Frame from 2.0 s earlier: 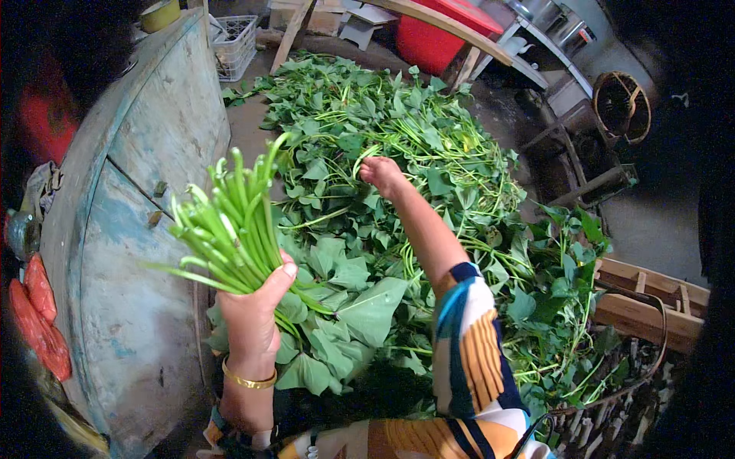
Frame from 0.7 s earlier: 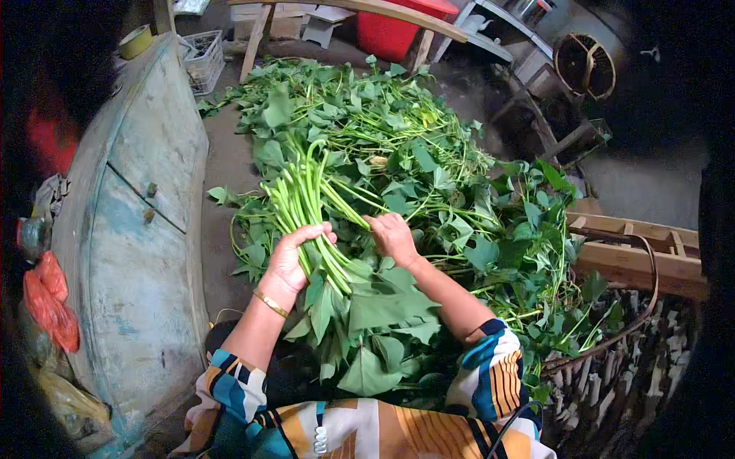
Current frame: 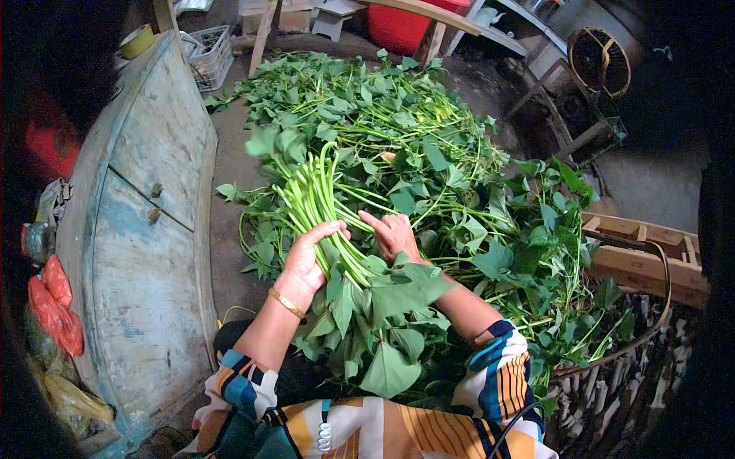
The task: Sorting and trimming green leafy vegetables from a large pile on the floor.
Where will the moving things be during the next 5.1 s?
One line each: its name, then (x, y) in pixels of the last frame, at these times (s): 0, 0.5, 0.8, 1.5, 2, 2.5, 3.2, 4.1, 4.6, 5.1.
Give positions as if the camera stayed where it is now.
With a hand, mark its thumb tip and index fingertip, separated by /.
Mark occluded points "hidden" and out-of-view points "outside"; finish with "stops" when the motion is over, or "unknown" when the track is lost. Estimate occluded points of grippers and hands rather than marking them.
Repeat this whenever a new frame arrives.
large bunch of green leafy stems: (342, 258) (335, 251) (334, 252) (341, 252) (322, 251) (322, 247) (314, 252) (320, 252) (327, 253) (324, 257)
handful of leafy stalks: (339, 209) (347, 209) (350, 206) (363, 201) (352, 195) (354, 197) (323, 191) (328, 196) (331, 204) (340, 215)
left hand: (333, 224)/(341, 222) (340, 227)/(339, 222) (343, 230)/(340, 223) (354, 239)/(353, 227) (339, 233)/(334, 218) (335, 235)/(332, 221) (301, 220)/(301, 199) (319, 228)/(320, 216) (312, 221)/(317, 215) (309, 221)/(313, 216)
right hand: (379, 233)/(365, 211) (395, 189)/(384, 184) (398, 176)/(399, 166) (386, 180)/(393, 179) (385, 157)/(391, 156) (393, 160)/(400, 164) (376, 204)/(363, 206) (346, 230)/(351, 203) (364, 232)/(365, 223) (381, 238)/(384, 227)

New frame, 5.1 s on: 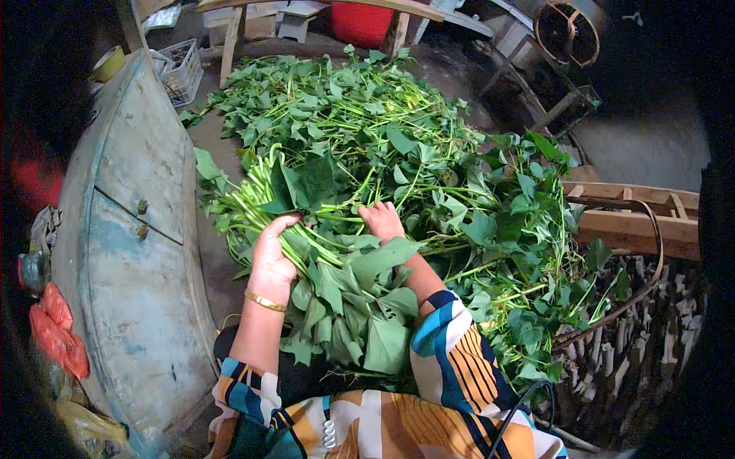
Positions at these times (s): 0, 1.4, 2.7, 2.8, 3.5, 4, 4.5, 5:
large bunch of green leafy stems: (310, 250) (291, 237) (349, 264) (366, 271) (309, 255) (304, 246) (336, 258) (308, 269)
handful of leafy stalks: (322, 209) (258, 141) hidden hidden hidden hidden hidden hidden
leafy vine sprig: hidden hidden hidden hidden hidden (285, 183) (331, 95) hidden
leafy vine with pale stem: hidden hidden (246, 216) (246, 216) (246, 216) (246, 216) (246, 216) (254, 179)
left hand: (291, 217)/(295, 212) (301, 216)/(291, 202) (404, 292)/(405, 264) (418, 305)/(420, 273) (329, 234)/(326, 227) (341, 236)/(323, 221) (368, 256)/(362, 243) (340, 259)/(332, 254)
right hand: (365, 228)/(366, 217) (313, 186)/(311, 192) (428, 291)/(425, 302) (440, 277)/(433, 309) (394, 167)/(377, 178) (330, 159)/(325, 166) (346, 111)/(343, 110) (313, 186)/(295, 165)

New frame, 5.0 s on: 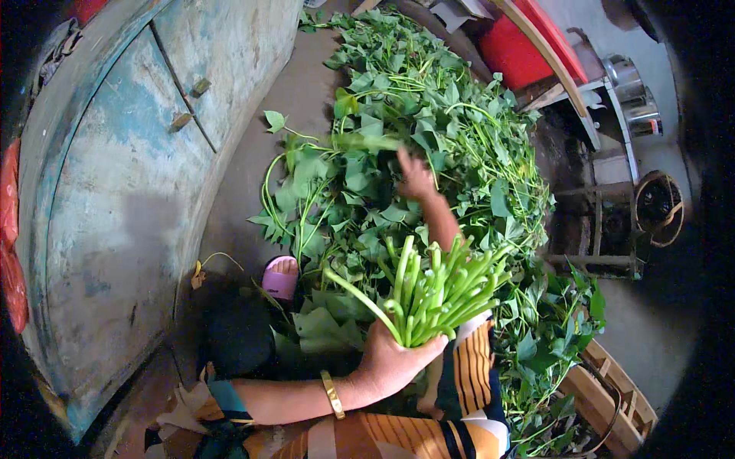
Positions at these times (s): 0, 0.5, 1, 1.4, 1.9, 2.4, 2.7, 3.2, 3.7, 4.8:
large bunch of green leafy stems: (396, 316) (414, 325) (416, 327) (410, 331) (409, 327) (413, 345) (405, 339) (400, 336) (407, 339) (397, 343)
leafy vine with pale stem: (370, 142) (506, 97) hidden hidden hidden hidden hidden hidden hidden hidden
tangle of leafy vines: hidden hidden hidden (436, 210) (451, 218) (527, 153) (480, 134) (466, 142) hidden hidden
tangle of leafy vines: hidden hidden hidden hidden hidden hidden (438, 236) (419, 223) (516, 176) (410, 187)
left hand: (442, 335)/(434, 320) (453, 348)/(448, 329) (455, 348)/(450, 328) (447, 353)/(439, 333) (441, 351)/(437, 330) (447, 366)/(442, 346) (440, 357)/(433, 335) (434, 354)/(429, 339) (436, 358)/(432, 333) (428, 357)/(422, 335)
right hand: (405, 183)/(403, 150) (499, 119)/(502, 105) (439, 243)/(442, 229) (427, 230)/(427, 221) (443, 244)/(447, 241) (591, 166)/(588, 166) (518, 151)/(524, 135) (418, 252)/(427, 235) (585, 197)/(577, 193) (418, 223)/(414, 210)

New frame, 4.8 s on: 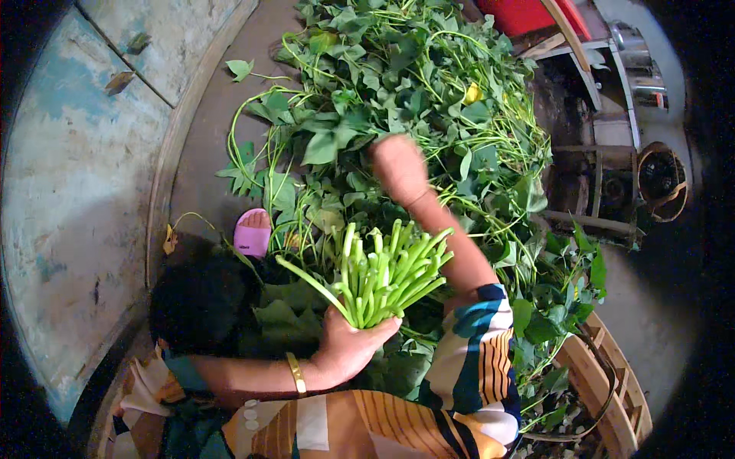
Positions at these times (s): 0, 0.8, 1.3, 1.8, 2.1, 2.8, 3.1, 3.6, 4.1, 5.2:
large bunch of green leafy stems: (358, 308) (356, 304) (352, 303) (339, 286) (384, 293) (408, 247) (420, 206) (457, 198) (359, 270) (366, 260)
tangle of leafy vines: (373, 126) (463, 68) (380, 102) hidden hidden hidden hidden hidden hidden hidden
long branching leafy vine: hidden hidden (404, 174) (430, 143) (569, 224) (543, 215) (535, 228) (530, 232) (464, 234) hidden
left hand: (395, 323)/(387, 298) (394, 322)/(388, 298) (397, 324)/(387, 298) (373, 279)/(356, 246) (391, 270)/(378, 236) (422, 207)/(423, 209) (433, 170)/(439, 179) (473, 171)/(494, 141) (375, 249)/(388, 218) (390, 269)/(391, 216)
right hand: (386, 167)/(381, 152) (470, 86)/(462, 82) (393, 166)/(387, 175) (465, 158)/(455, 149) (635, 210)/(634, 200) (603, 235)/(601, 234) (582, 248)/(577, 247) (580, 239)/(570, 225) (443, 299)/(446, 291) (477, 173)/(476, 173)

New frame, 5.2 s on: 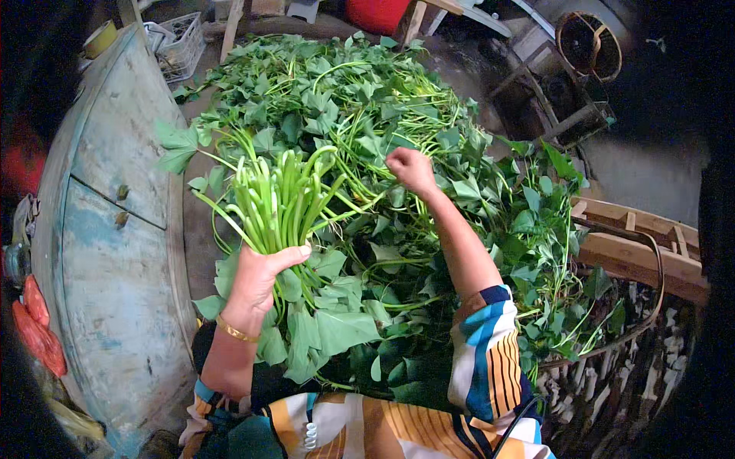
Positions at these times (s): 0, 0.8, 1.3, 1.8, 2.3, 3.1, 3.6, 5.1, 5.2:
small bunch of leafy shoots: hidden hidden hidden hidden hidden (427, 89) (426, 122) (305, 106) (241, 126)
left hand: (306, 253)/(294, 221) (298, 242)/(290, 214) (318, 247)/(313, 225) (310, 248)/(304, 216) (314, 247)/(306, 218) (293, 241)/(289, 222) (302, 255)/(300, 234) (305, 254)/(302, 226) (304, 254)/(301, 226)
right hand: (389, 162)/(391, 162) (372, 167)/(376, 163) (394, 155)/(396, 158) (439, 161)/(442, 167) (384, 177)/(395, 166) (406, 126)/(398, 130) (419, 157)/(424, 162) (322, 193)/(316, 184) (317, 187)/(313, 177)

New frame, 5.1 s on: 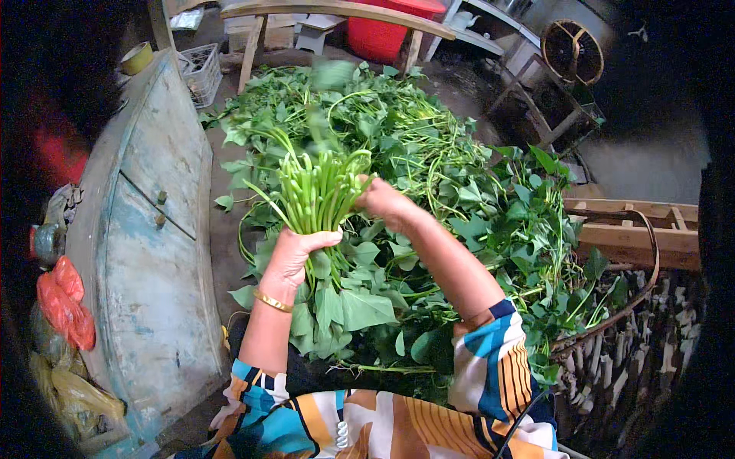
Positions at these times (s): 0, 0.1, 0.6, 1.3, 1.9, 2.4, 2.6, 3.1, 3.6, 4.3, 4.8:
large bunch of green leafy stems: (322, 247) (318, 247) (273, 238) (500, 434) outside (539, 399) (525, 374) (489, 411) (475, 428) (466, 417) (466, 419)
small bunch of leafy shoots: (327, 126) (274, 143) (446, 160) (526, 456) hidden hidden hidden hidden hidden hidden hidden
left hand: (336, 237)/(333, 217) (335, 237)/(332, 217) (278, 213)/(265, 196) (505, 442)/(535, 411) outside/(593, 447) (582, 376)/(586, 365) (557, 353)/(558, 345) (511, 403)/(517, 388) (491, 418)/(503, 399) (483, 413)/(488, 396) (485, 415)/(488, 402)
right hand: (344, 196)/(338, 190) (339, 192)/(335, 185) (467, 200)/(468, 208) (532, 451)/(530, 452) unknown

